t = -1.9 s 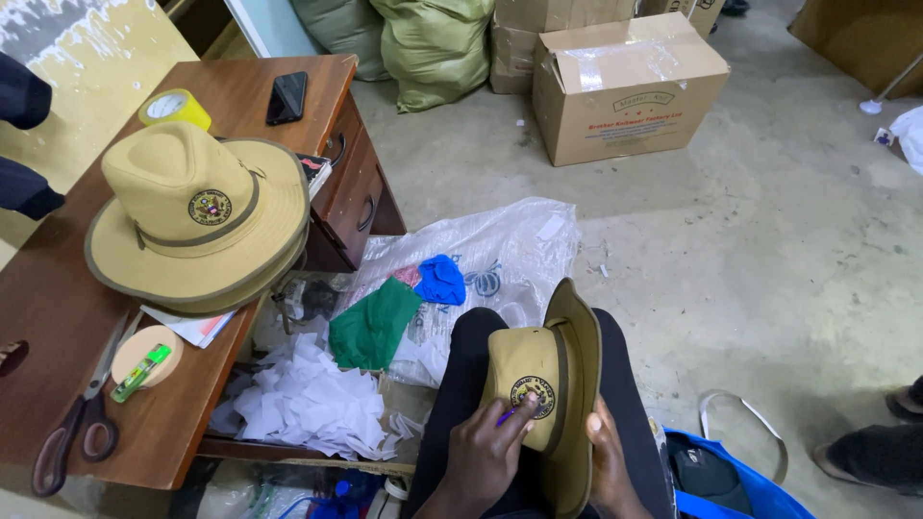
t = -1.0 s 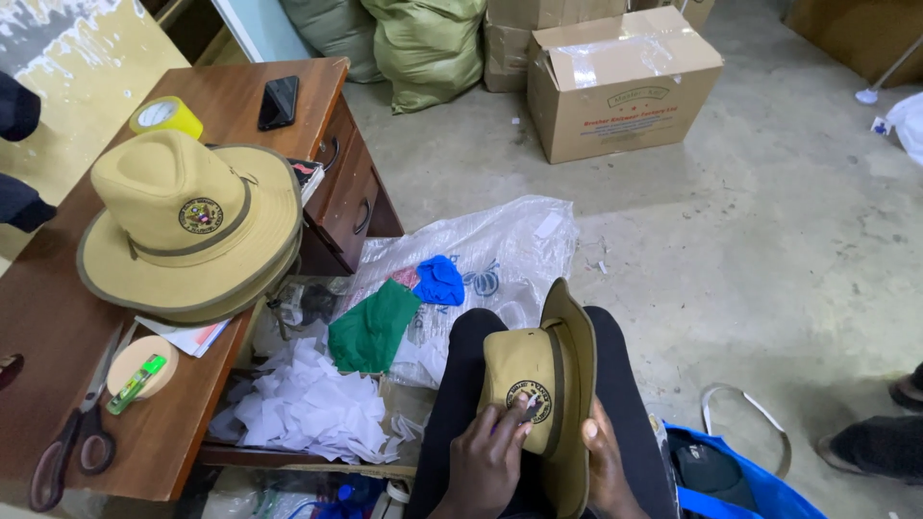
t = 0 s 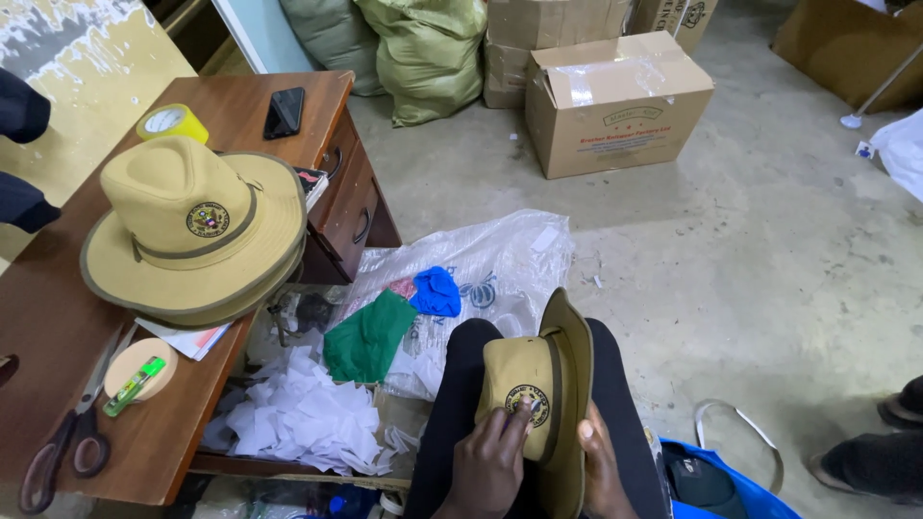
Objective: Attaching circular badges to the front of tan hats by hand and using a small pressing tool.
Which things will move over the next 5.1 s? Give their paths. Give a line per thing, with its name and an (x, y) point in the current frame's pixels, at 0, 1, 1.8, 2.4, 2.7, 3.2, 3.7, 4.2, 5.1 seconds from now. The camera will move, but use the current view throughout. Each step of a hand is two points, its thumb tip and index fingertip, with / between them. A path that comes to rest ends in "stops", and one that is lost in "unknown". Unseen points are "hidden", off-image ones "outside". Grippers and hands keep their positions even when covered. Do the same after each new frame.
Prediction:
purple thread snips: (516, 417) (473, 411) (522, 426) (524, 416) (524, 412) (530, 416) (530, 419) (527, 411) (429, 407)
left hand: (519, 432)/(526, 401) (489, 399)/(482, 362) (531, 435)/(530, 406) (525, 429)/(534, 406) (524, 427)/(535, 408) (527, 428)/(532, 401) (531, 432)/(533, 404) (531, 423)/(535, 399) (454, 397)/(440, 372)
right hand: (582, 429)/(568, 387) (582, 432)/(570, 380) (589, 429)/(568, 387) (587, 429)/(567, 387) (588, 429)/(569, 389) (588, 431)/(565, 388) (594, 437)/(573, 391) (598, 442)/(578, 404) (599, 435)/(577, 399)

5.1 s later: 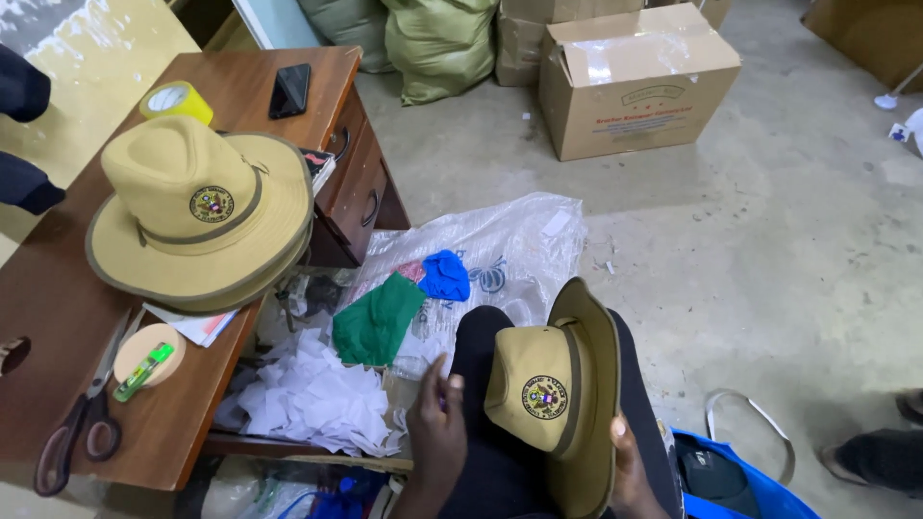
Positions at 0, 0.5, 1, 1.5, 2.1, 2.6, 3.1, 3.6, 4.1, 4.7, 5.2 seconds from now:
purple thread snips: (441, 396) (524, 433) (528, 430) (535, 418) (535, 423) (539, 417) (535, 415) (528, 429) stops
left hand: (466, 387)/(453, 361) (538, 442)/(535, 402) (538, 429)/(532, 393) (541, 427)/(534, 390) (546, 427)/(536, 392) (541, 426)/(534, 396) (538, 422)/(536, 393) (534, 433)/(528, 402) (535, 435)/(531, 406) (534, 433)/(525, 400) (535, 427)/(533, 405)

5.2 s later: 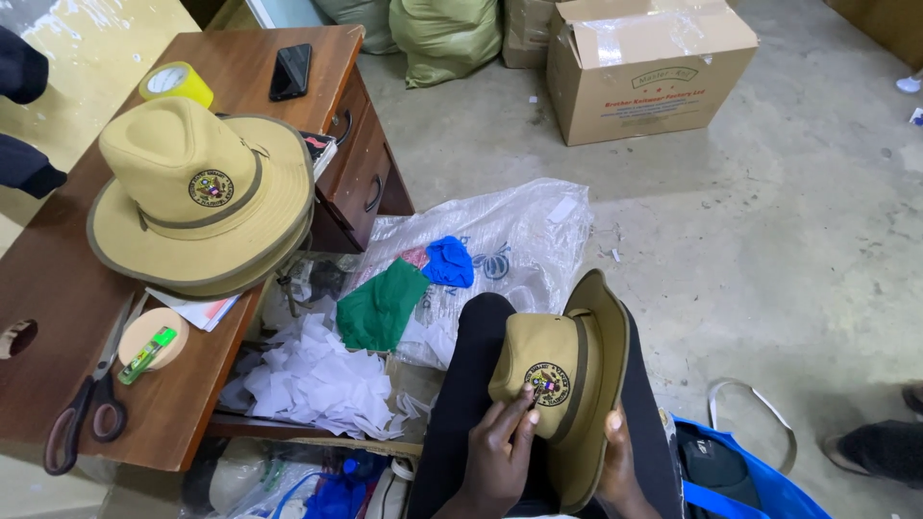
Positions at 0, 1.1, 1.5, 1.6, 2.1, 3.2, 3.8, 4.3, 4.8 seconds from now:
purple thread snips: (525, 414) (525, 414) (525, 410) (525, 410) (528, 406) hidden (559, 436) hidden hidden
left hand: (534, 418)/(532, 395) (531, 420)/(528, 390) (527, 416)/(526, 388) (526, 415)/(525, 388) (527, 413)/(531, 386) (502, 379)/(513, 351) (548, 412)/(562, 390) (521, 430)/(531, 402) (483, 408)/(488, 366)

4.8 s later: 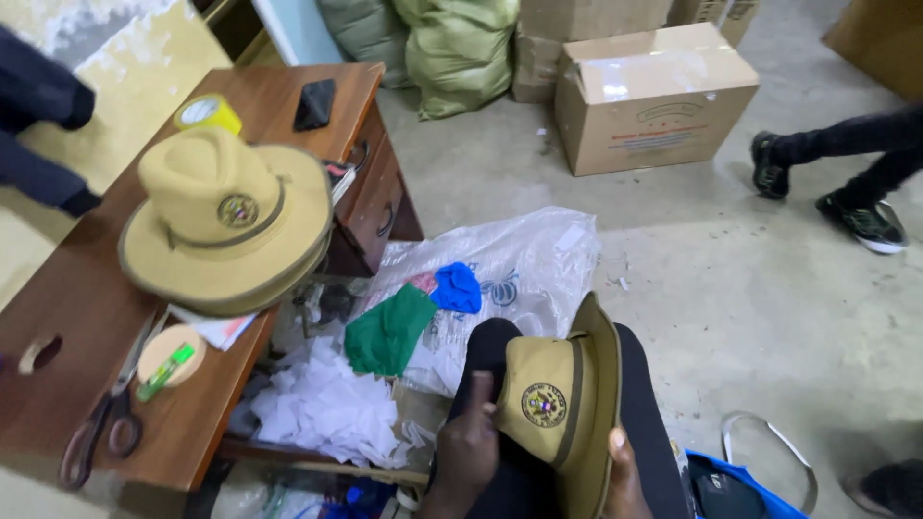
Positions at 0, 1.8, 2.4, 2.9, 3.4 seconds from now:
tan brimmed hat with round badge: (565, 402) hidden hidden (577, 372) (601, 357)
green lighter: (166, 371) (166, 371) (150, 357) (433, 399) (506, 409)
left hand: (487, 424)/(492, 382) (225, 389)/(210, 380) (163, 369)/(159, 362) (435, 397)/(447, 386) (505, 388)/(516, 422)

